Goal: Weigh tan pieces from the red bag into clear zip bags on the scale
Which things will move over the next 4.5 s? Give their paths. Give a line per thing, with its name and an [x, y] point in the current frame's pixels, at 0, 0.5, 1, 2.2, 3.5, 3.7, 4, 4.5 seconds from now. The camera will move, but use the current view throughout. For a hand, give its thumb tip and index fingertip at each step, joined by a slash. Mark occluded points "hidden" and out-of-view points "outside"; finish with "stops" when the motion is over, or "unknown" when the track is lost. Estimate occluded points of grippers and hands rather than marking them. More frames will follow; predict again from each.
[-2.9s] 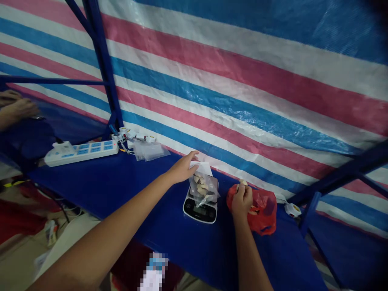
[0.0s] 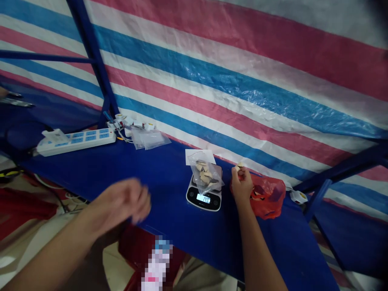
left hand: [148, 169]/[152, 178] [182, 145]/[182, 147] [185, 146]/[185, 149] stops
right hand: [235, 168]/[236, 170] [231, 167]/[232, 171] [230, 169]/[233, 168] [231, 169]/[234, 176] [243, 169]/[241, 175] [247, 169]/[243, 173] stops

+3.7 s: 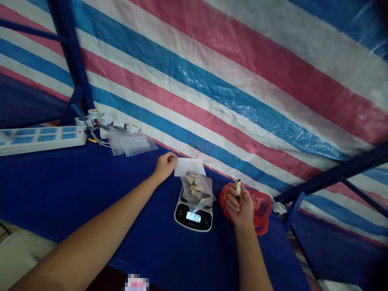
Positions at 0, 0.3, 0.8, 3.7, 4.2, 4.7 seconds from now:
handful of tan pieces: [238, 189] [240, 189] [240, 188] hidden [248, 208] hidden

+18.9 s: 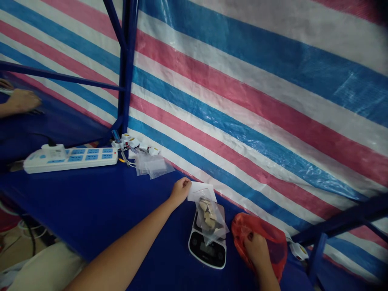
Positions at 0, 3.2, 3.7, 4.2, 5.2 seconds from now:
left hand: [190, 183]/[191, 186] [195, 182]/[191, 179] [194, 182]/[191, 180] [195, 180]/[193, 184] [200, 186]/[197, 191]

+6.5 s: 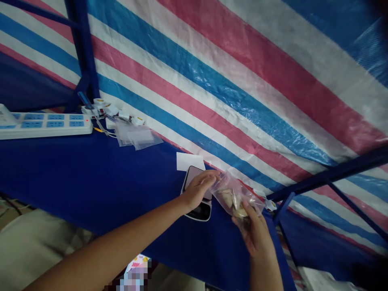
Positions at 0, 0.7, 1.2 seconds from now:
clear zip bag of tan pieces: [234, 200] [284, 225] hidden
left hand: [216, 177]/[218, 180] [242, 204]/[241, 208] [234, 218]/[231, 215]
right hand: [241, 201]/[241, 197] [287, 226]/[285, 216] unknown

